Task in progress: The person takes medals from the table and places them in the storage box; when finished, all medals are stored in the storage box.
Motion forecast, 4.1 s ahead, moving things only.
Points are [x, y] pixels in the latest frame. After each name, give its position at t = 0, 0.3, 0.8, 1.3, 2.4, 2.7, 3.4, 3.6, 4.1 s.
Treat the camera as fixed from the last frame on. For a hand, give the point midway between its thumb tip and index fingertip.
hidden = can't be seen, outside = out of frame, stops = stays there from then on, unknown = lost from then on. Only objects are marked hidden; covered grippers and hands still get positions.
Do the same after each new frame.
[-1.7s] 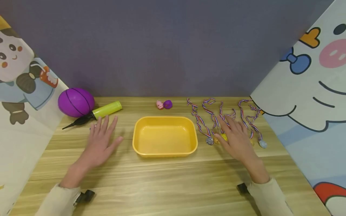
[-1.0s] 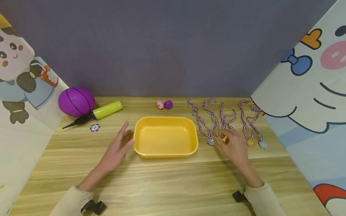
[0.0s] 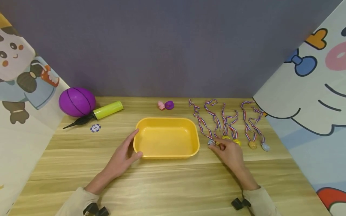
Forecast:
silver medal with striped ribbon: [211, 143] [211, 143] [211, 143] [210, 143] [214, 130] [215, 121] [217, 101] [219, 96] [225, 85]
right hand: [213, 144] [212, 144] [213, 144] [212, 145] [217, 131] [218, 122] [221, 100] [222, 95] [228, 84]

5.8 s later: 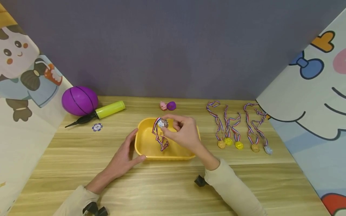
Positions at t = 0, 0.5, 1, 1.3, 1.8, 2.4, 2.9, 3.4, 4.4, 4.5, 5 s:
silver medal with striped ribbon: [162, 123] [154, 137] [152, 147] [152, 148] stops
right hand: [163, 125] [154, 140] [151, 149] [151, 150] [153, 146] [167, 141] [191, 138] [212, 139] [225, 144] [225, 144] [222, 145]

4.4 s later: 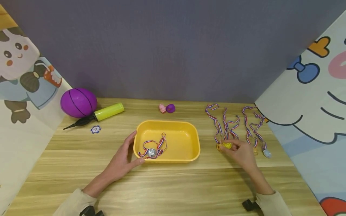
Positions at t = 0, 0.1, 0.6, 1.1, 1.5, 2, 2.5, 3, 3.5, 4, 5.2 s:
bronze medal with striped ribbon: [220, 147] [220, 147] [219, 147] [220, 146] [221, 143] [223, 136] [227, 130] [220, 129] [217, 129] [212, 123] [195, 104]
right hand: [224, 146] [224, 147] [221, 148] [221, 148] [223, 146] [227, 138] [228, 130] [221, 129] [217, 129] [214, 124] [196, 104]

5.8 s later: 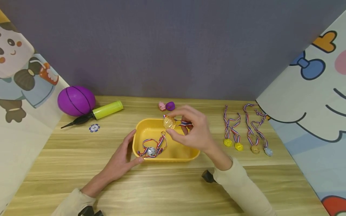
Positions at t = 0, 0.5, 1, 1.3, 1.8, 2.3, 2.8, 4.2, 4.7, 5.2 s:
bronze medal with striped ribbon: [169, 123] [162, 139] [161, 147] [162, 149] [162, 150] stops
right hand: [169, 124] [161, 141] [160, 149] [160, 151] [162, 153] [165, 149] [173, 143] [219, 140] [229, 142] [230, 145]

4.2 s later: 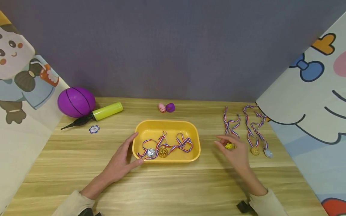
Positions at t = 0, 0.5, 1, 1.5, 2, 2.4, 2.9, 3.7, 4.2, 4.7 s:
gold medal with striped ribbon: [229, 145] [229, 145] [227, 144] [226, 144] [227, 140] [231, 136] [232, 133] [222, 125] [218, 119] [204, 114]
right hand: [218, 141] [229, 144] [230, 147] [229, 147] [231, 143] [236, 138] [235, 135] [225, 127] [221, 120] [207, 114]

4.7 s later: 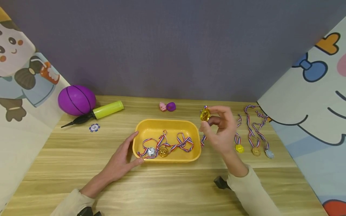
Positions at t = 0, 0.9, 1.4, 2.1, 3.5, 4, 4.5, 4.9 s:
gold medal with striped ribbon: [205, 115] [191, 117] [193, 113] [179, 134] [173, 150] stops
right hand: [208, 114] [192, 118] [194, 113] [181, 136] [174, 148] [182, 140] [203, 139] [220, 141]

